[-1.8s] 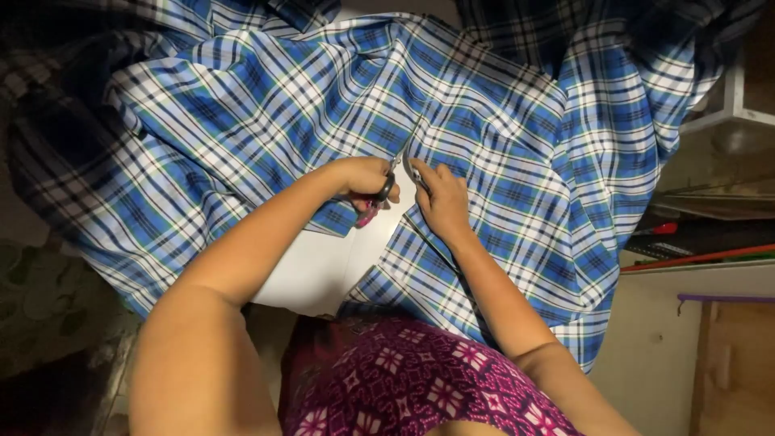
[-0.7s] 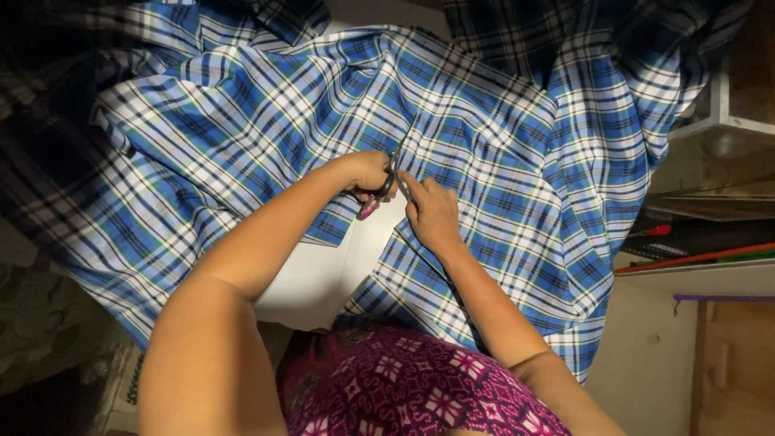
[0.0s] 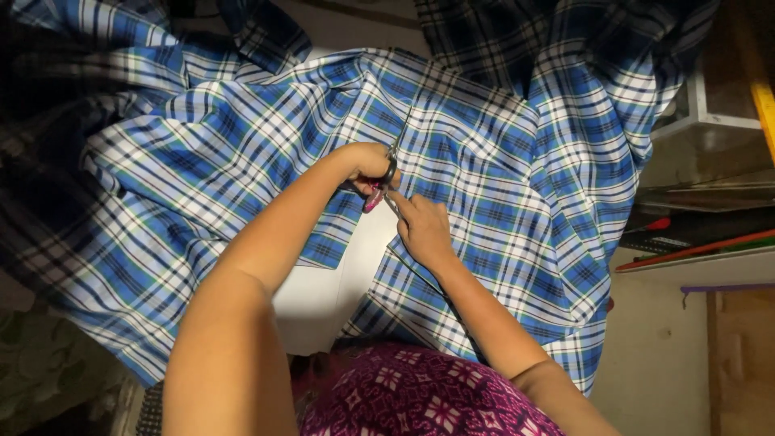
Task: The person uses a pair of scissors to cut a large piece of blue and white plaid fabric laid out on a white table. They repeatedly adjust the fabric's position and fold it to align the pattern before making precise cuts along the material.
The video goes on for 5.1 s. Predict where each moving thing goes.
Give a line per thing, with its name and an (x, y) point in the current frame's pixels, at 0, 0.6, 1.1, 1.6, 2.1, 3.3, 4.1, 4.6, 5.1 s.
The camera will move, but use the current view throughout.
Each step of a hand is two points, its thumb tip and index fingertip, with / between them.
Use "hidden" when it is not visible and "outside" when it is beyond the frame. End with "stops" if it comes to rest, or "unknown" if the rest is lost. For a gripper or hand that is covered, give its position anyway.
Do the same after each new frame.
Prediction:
scissors with black and pink handles: (391, 162) (400, 140) (408, 127) (411, 118) (418, 110) (307, 103) hidden hidden hidden
blue and white plaid fabric: (218, 176) (218, 176) (218, 176) (218, 176) (218, 176) (179, 160) (200, 227) stops
blue and white plaid fabric: (509, 212) (508, 218) (512, 215) (514, 213) (516, 213) (486, 221) (466, 302) (397, 209) (433, 194)
left hand: (400, 188)/(389, 182) (406, 172)/(397, 166) (415, 162)/(405, 152) (416, 154)/(407, 144) (420, 148)/(407, 129) (295, 152)/(289, 136) (359, 177)/(377, 146) unknown
right hand: (401, 215)/(391, 195) (403, 214)/(389, 194) (403, 215)/(390, 195) (403, 216)/(390, 198) (402, 222)/(388, 203) (499, 133)/(529, 101) (465, 316)/(438, 250) (567, 245)/(564, 247) (523, 150)/(545, 126)

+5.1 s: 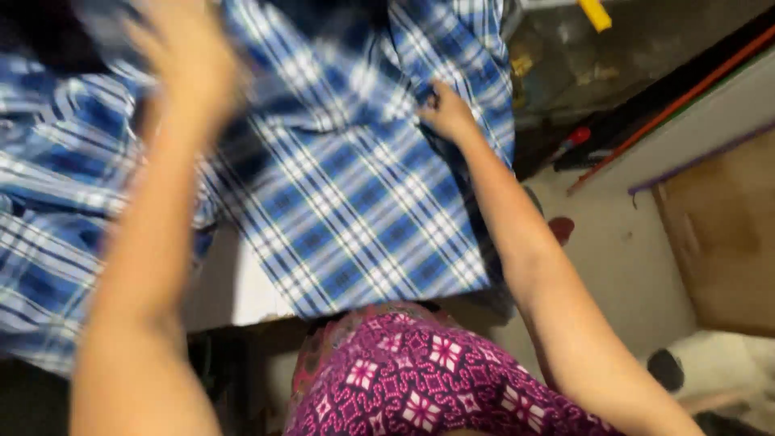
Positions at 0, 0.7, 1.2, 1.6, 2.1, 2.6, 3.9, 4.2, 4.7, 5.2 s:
scissors with black and pink handles: hidden (165, 154) (165, 154) (165, 154) (165, 154) (165, 154) (165, 154) (165, 154) (165, 154) (167, 112)
blue and white plaid fabric: (357, 170) (362, 181) (377, 179) (366, 181) (367, 174) (358, 185) (358, 171) (357, 179) (400, 171) (406, 156)
right hand: (420, 103)/(434, 77) (584, 1)/(585, 0) (387, 302)/(356, 271) (399, 141)/(417, 122) (382, 348)/(338, 341) (431, 271)/(420, 224) (433, 184)/(456, 124) (413, 193)/(422, 136) (432, 180)/(440, 140) (348, 188)/(333, 143)

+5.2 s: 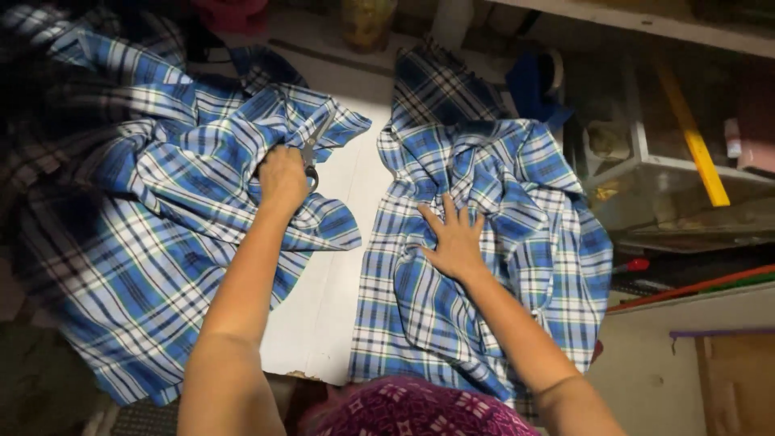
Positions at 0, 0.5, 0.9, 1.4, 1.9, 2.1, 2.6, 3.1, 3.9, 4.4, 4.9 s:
scissors with black and pink handles: (309, 151) (309, 192) (272, 383) outside outside outside outside (144, 431) (164, 408) outside outside
blue and white plaid fabric: (182, 200) (182, 200) (182, 200) (213, 270) (249, 243) (244, 271) (278, 275) (268, 270) (275, 285) (278, 295) (277, 302)
blue and white plaid fabric: (484, 242) (467, 383) stops
left hand: (298, 168)/(296, 163) (314, 180)/(303, 153) (271, 264)/(265, 234) outside/(171, 398) outside outside/(111, 430) (182, 392)/(178, 349) (218, 337)/(217, 301) (229, 316)/(235, 292) (220, 395)/(228, 369) outside
right hand: (420, 253)/(421, 207) (416, 244)/(420, 208) (421, 227)/(427, 194) (305, 326)/(295, 273) (345, 168)/(360, 124) (313, 321)/(303, 277) (393, 199)/(385, 194) (306, 378)/(304, 327) (292, 403)/(294, 353) (336, 363)/(347, 316) (353, 348)/(321, 337)

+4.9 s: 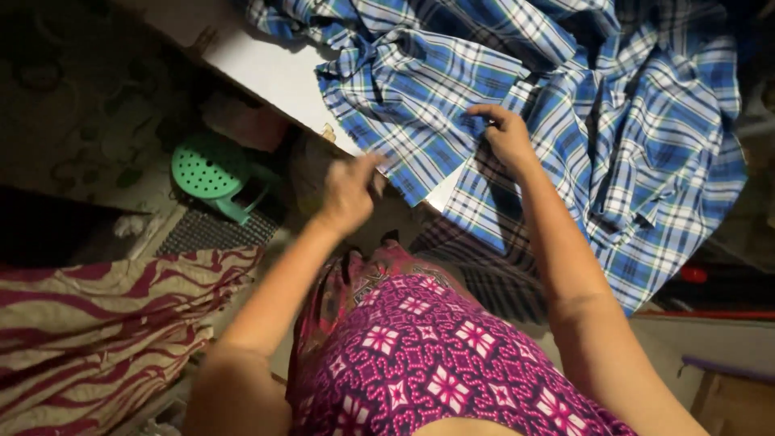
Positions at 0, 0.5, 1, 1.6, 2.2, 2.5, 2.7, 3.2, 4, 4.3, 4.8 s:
scissors with black and pink handles: (377, 179) (407, 193) (354, 161) (430, 190) (355, 233) (367, 246) (378, 237) (384, 231) (390, 221) stops
blue and white plaid fabric: (418, 91) (415, 86) (409, 84) (418, 93) (419, 107) (421, 120) (424, 125) (434, 131) (441, 125) stops
left hand: (374, 174)/(383, 156) (402, 196)/(405, 180) (390, 186)/(368, 173) (430, 221)/(425, 190) (351, 284)/(352, 244) (358, 294)/(361, 259) (376, 280)/(374, 242) (381, 277)/(381, 237) (387, 269)/(381, 236) (397, 271)/(380, 240) (394, 269)/(381, 240)
right hand: (487, 136)/(466, 113) (480, 116)/(476, 110) (444, 112)/(459, 105) (508, 139)/(506, 112) (424, 210)/(418, 197) (424, 206)/(417, 205) (426, 211)/(418, 209) (428, 212)/(419, 211) (420, 225)/(412, 223) stops

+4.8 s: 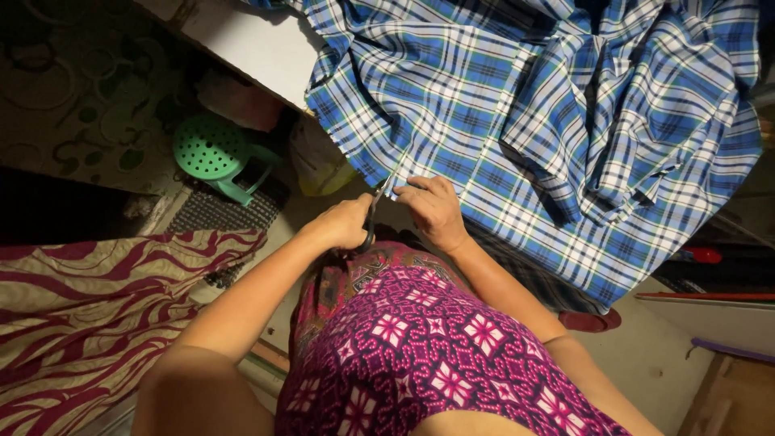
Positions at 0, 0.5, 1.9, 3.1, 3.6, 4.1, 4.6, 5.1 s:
scissors with black and pink handles: (378, 196) (388, 187) (399, 172) (409, 153) (410, 144) (414, 138) (417, 129) (422, 119)
blue and white plaid fabric: (418, 85) (417, 82) (420, 75) (420, 71) (420, 67) (416, 63) (420, 54) (417, 46)
left hand: (376, 245)/(366, 216) (395, 231)/(379, 204) (408, 208)/(395, 195) (419, 201)/(403, 181) (415, 186)/(404, 182) (418, 177)/(406, 174) (419, 160)/(411, 165) (423, 152)/(418, 146)
right hand: (405, 199)/(396, 198) (404, 211)/(397, 209) (403, 225)/(398, 226) (396, 242)/(396, 241) (388, 249)/(393, 248) stops

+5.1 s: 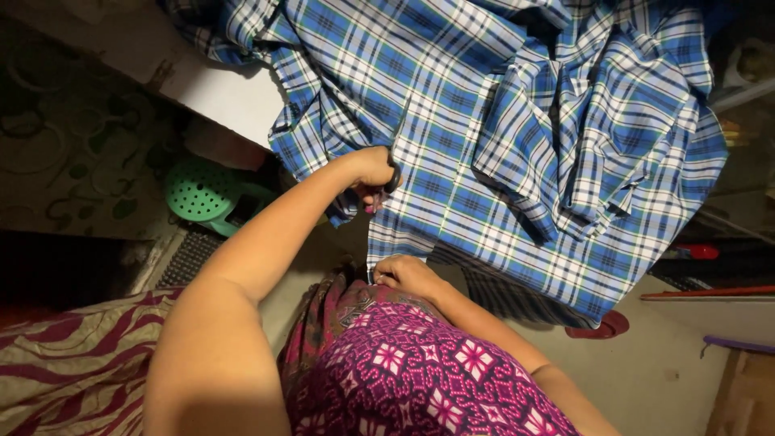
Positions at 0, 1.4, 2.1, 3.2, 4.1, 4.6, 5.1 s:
scissors with black and pink handles: (391, 160) (394, 134) (399, 128) (409, 119) (420, 108) (363, 152) (315, 92)
blue and white plaid fabric: (381, 91) (375, 67) (375, 63) (378, 59) (378, 61) (378, 43) (366, 31)
left hand: (394, 191)/(391, 184) (390, 173)/(384, 155) (397, 164)/(391, 146) (397, 153)/(396, 137) (416, 145)/(409, 145) (345, 173)/(357, 156) (291, 125)/(303, 96)
right hand: (376, 283)/(380, 281) (380, 285)/(381, 286) (380, 290)/(383, 291) (396, 301)/(396, 303) (403, 305)/(406, 307) (421, 280)/(414, 277) (410, 207)/(412, 200)

